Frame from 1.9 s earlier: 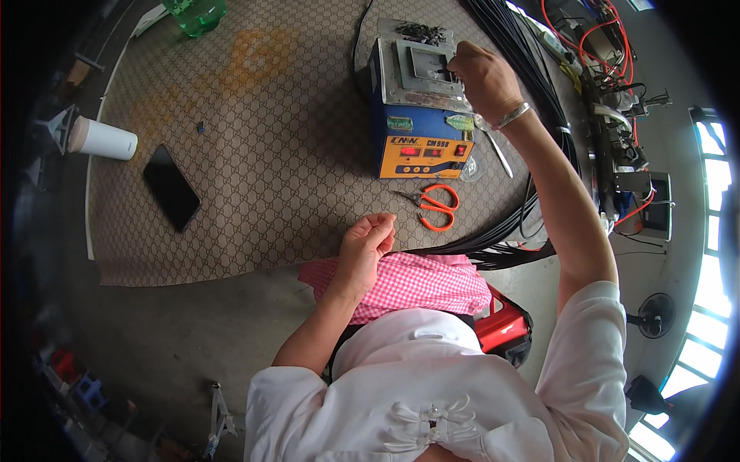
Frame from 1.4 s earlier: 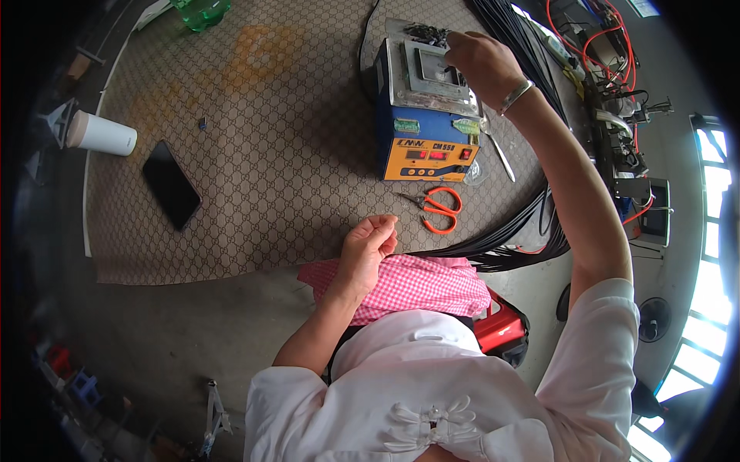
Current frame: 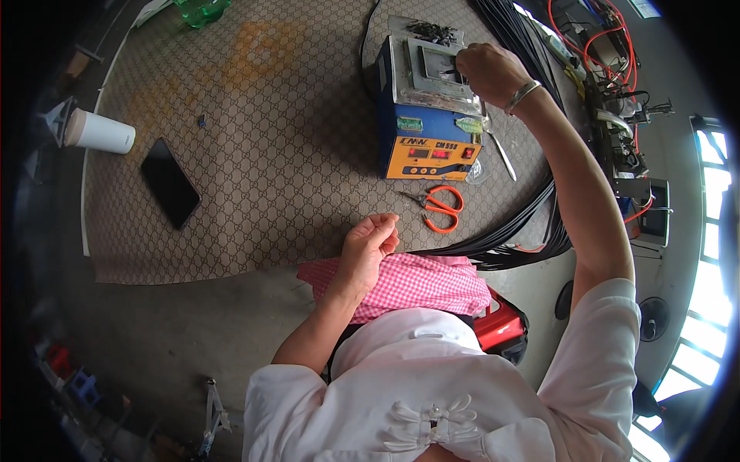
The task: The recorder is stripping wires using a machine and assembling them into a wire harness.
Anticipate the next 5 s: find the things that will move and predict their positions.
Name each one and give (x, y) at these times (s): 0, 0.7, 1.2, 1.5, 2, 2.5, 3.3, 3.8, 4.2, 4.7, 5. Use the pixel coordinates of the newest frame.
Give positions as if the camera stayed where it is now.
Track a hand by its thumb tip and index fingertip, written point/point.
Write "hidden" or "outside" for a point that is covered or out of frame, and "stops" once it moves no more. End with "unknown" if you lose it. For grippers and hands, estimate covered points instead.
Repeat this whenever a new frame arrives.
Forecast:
orange-handled scissors: (437, 207) (437, 207) (437, 207) (437, 207) (437, 207) (437, 207) (437, 207) (432, 204) (470, 231) (479, 257) (482, 259)
thin black cable: (452, 72) (499, 157) (483, 194) (468, 195) (465, 185) (461, 194) (417, 250) (411, 263) (407, 264) (405, 269) (402, 268)
left hand: (389, 221)/(395, 219) (430, 193)/(437, 189) (435, 191)/(455, 186) (428, 181)/(449, 191) (425, 180)/(445, 180) (444, 190)/(452, 181) (418, 223)/(429, 215) (420, 227)/(427, 215) (422, 229)/(430, 219) stops
right hand: (470, 63)/(470, 64) (504, 147)/(489, 150) (487, 200)/(485, 188) (473, 207)/(476, 192) (471, 196)/(472, 184) (472, 195)/(469, 193) (445, 209)/(437, 197) (442, 206)/(435, 188) (461, 230)/(448, 205) (460, 256)/(451, 240) (463, 259)/(453, 253)

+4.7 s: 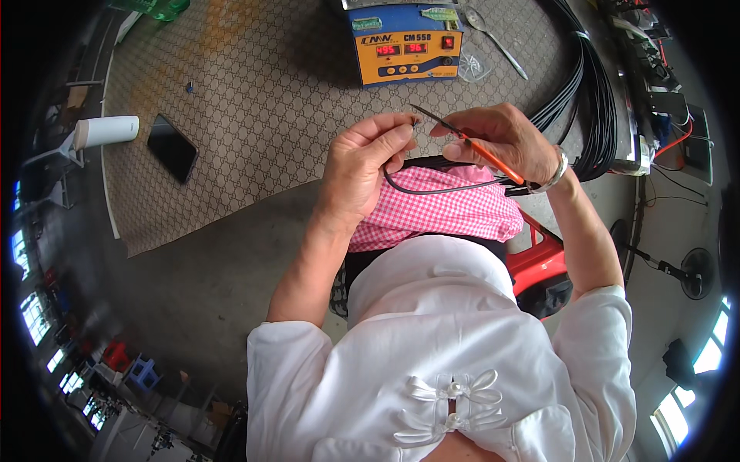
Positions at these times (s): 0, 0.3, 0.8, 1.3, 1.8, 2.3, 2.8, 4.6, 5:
orange-handled scissors: (472, 144) (472, 146) (468, 147) (467, 146) (458, 130) (434, 107) stops
thin black cable: (387, 171) (386, 171) (386, 171) (385, 172) (391, 162) (403, 150) (413, 135) outside (486, 44)
left hand: (404, 127)/(414, 117) (402, 124)/(412, 115) (402, 126)/(409, 115) (405, 126)/(409, 116) (396, 125)/(405, 118) (394, 116)/(402, 112) (373, 105)/(403, 113) (380, 118)/(390, 113) (385, 125)/(393, 119)
right hand: (448, 146)/(442, 135) (451, 148)/(447, 149) (444, 149)/(441, 149) (441, 152)/(447, 152) (439, 133)/(447, 123) (411, 140)/(403, 143) (417, 140)/(415, 140) outside (486, 53)/(482, 55)

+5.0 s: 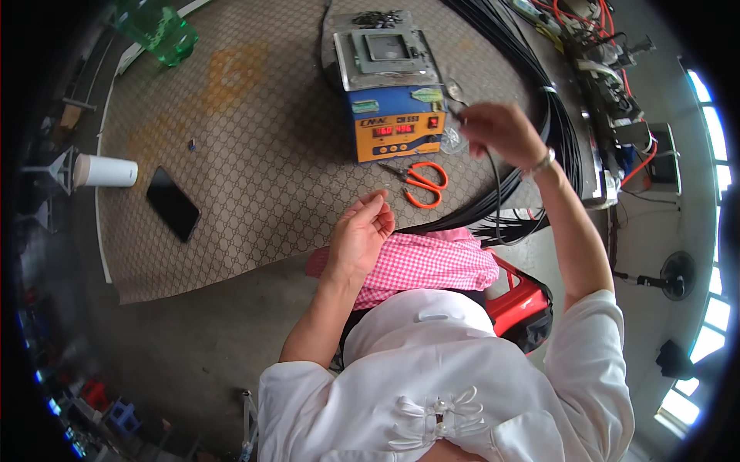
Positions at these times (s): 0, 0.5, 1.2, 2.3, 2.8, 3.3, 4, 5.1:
thin black cable: (465, 120) (516, 241) hidden hidden hidden hidden hidden hidden
thin black cable: hidden hidden (506, 186) (441, 281) (437, 282) (431, 239) hidden (479, 235)
left hand: (377, 199)/(383, 193) (407, 217)/(411, 213) (415, 234)/(419, 230) (433, 288)/(431, 284) (406, 295)/(401, 301) (400, 268)/(390, 247) (354, 292)/(346, 272) (470, 228)/(471, 221)
right hand: (465, 129)/(461, 130) (519, 249)/(521, 246) (510, 202)/(513, 180) (452, 291)/(449, 280) (469, 281)/(466, 276) (445, 255)/(447, 250) (434, 273)/(434, 266) (486, 240)/(479, 242)

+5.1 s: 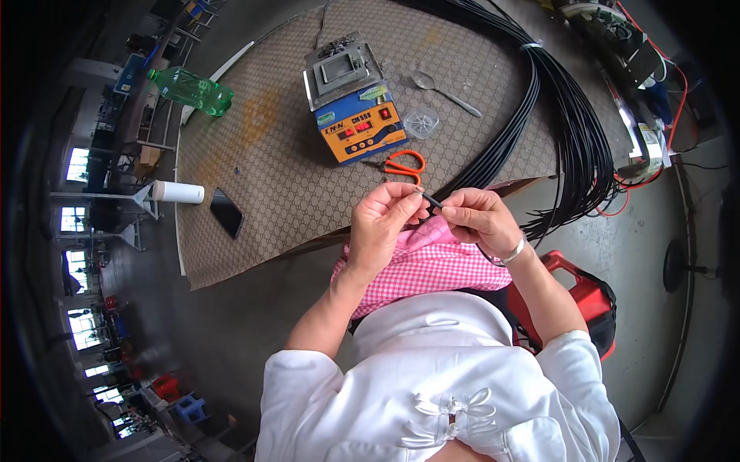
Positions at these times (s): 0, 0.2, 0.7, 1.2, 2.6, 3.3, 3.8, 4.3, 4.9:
thin black cable: (435, 203) (427, 209) (400, 222) (390, 222) (390, 223) (394, 223) (397, 219) stops
left hand: (413, 195)/(418, 189) (407, 202)/(412, 196) (379, 218)/(386, 213) (371, 221)/(374, 215) (359, 207)/(374, 215) (361, 206)/(376, 214) (363, 206)/(378, 211) (362, 209)/(375, 209) (360, 202)/(376, 206)
right hand: (448, 209)/(445, 213) (444, 212)/(437, 221) (415, 227)/(411, 231) (402, 229)/(407, 226) (400, 229)/(401, 229) (410, 220)/(405, 234) (411, 215)/(401, 231) stops

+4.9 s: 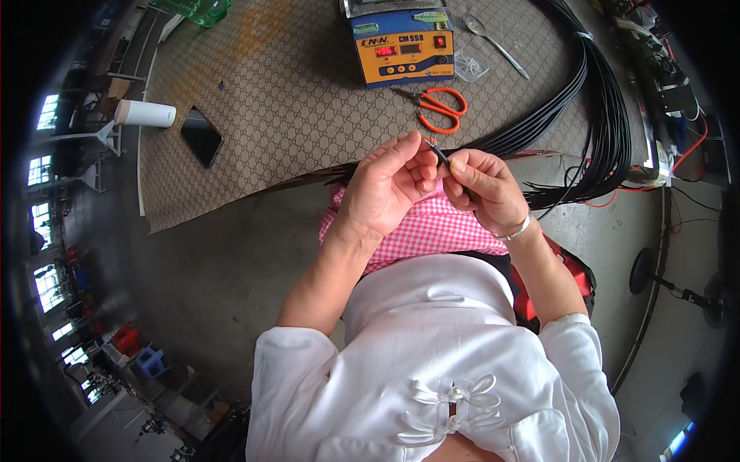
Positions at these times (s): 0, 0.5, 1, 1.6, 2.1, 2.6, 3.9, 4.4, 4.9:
thin black cable: (443, 158) (443, 156) (439, 142) (489, 81) (493, 70) (499, 68) outside outside outside
left hand: (406, 132)/(426, 141) (408, 127)/(425, 139) (401, 115)/(419, 126) (405, 138)/(418, 142) (405, 150)/(415, 152) unknown
right hand: (460, 161)/(445, 170) (459, 155)/(452, 158) (455, 142)/(451, 146) (500, 81)/(499, 82) (500, 66)/(504, 68) (509, 67)/(508, 66) outside outside outside

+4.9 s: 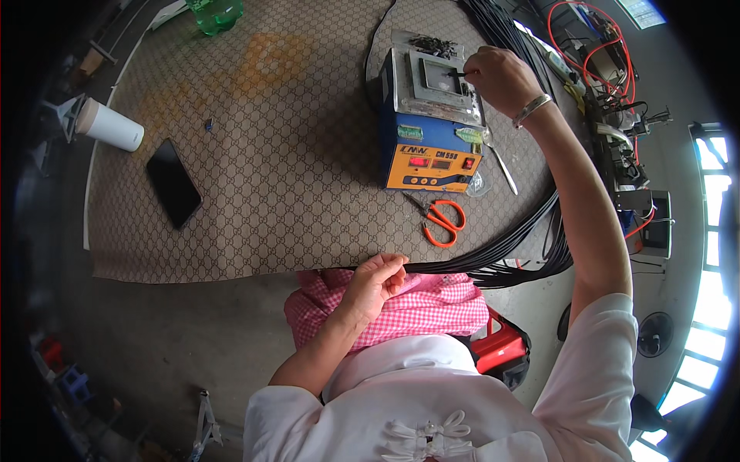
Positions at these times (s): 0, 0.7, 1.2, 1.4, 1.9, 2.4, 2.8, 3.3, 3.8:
thin black cable: (461, 74) (452, 81) (459, 79) (458, 81) (459, 81) (453, 82) (476, 85) (476, 153) (460, 193)
right hand: (474, 69)/(472, 71) (470, 75)/(464, 75) (480, 73)/(469, 73) (477, 74)/(467, 74) (477, 75)/(467, 75) (470, 70)/(462, 72) (483, 84)/(481, 79) (490, 155)/(477, 147) (473, 195)/(462, 188)

